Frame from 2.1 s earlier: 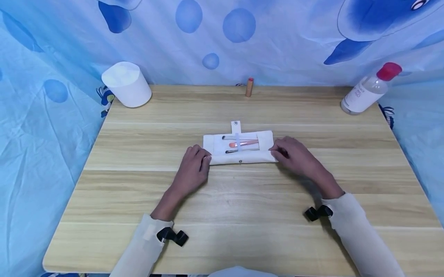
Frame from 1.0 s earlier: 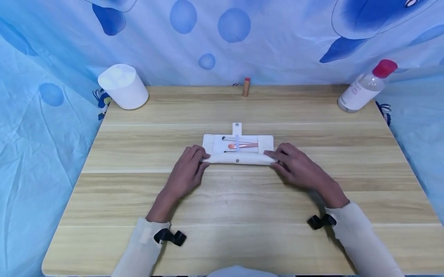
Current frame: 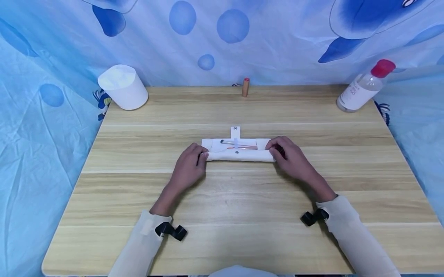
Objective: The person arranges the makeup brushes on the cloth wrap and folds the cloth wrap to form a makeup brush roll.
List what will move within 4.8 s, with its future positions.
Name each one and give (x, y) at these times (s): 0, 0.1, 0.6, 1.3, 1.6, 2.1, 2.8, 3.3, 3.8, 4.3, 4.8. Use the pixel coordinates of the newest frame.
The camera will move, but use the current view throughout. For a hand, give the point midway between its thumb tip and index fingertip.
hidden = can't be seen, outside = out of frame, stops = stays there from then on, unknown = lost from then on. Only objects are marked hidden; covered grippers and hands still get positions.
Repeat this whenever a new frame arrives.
left hand: (204, 155) (204, 155) (203, 151) (205, 153) (204, 153) (205, 152) (204, 147) (207, 144) (206, 147) (210, 151) (210, 153)

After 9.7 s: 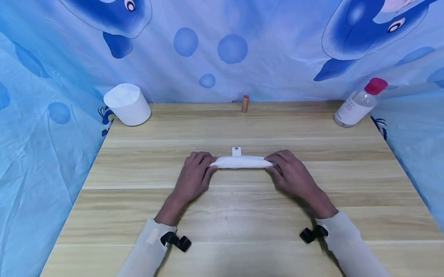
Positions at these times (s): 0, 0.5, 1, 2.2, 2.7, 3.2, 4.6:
left hand: (212, 163) (212, 163) (211, 165) (210, 171) (209, 172) (208, 173) (210, 177)
right hand: (264, 166) (263, 165) (262, 164) (256, 167) (242, 162) (238, 159) (236, 165)

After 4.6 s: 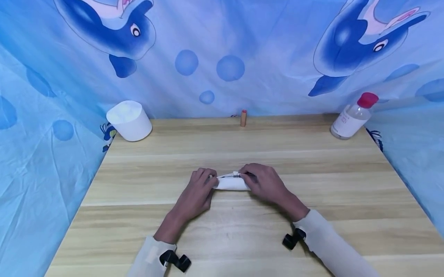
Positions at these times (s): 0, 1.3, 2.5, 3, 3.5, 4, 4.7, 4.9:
right hand: (236, 177) (234, 184) (233, 185) (249, 183) (254, 184) (255, 183) stops

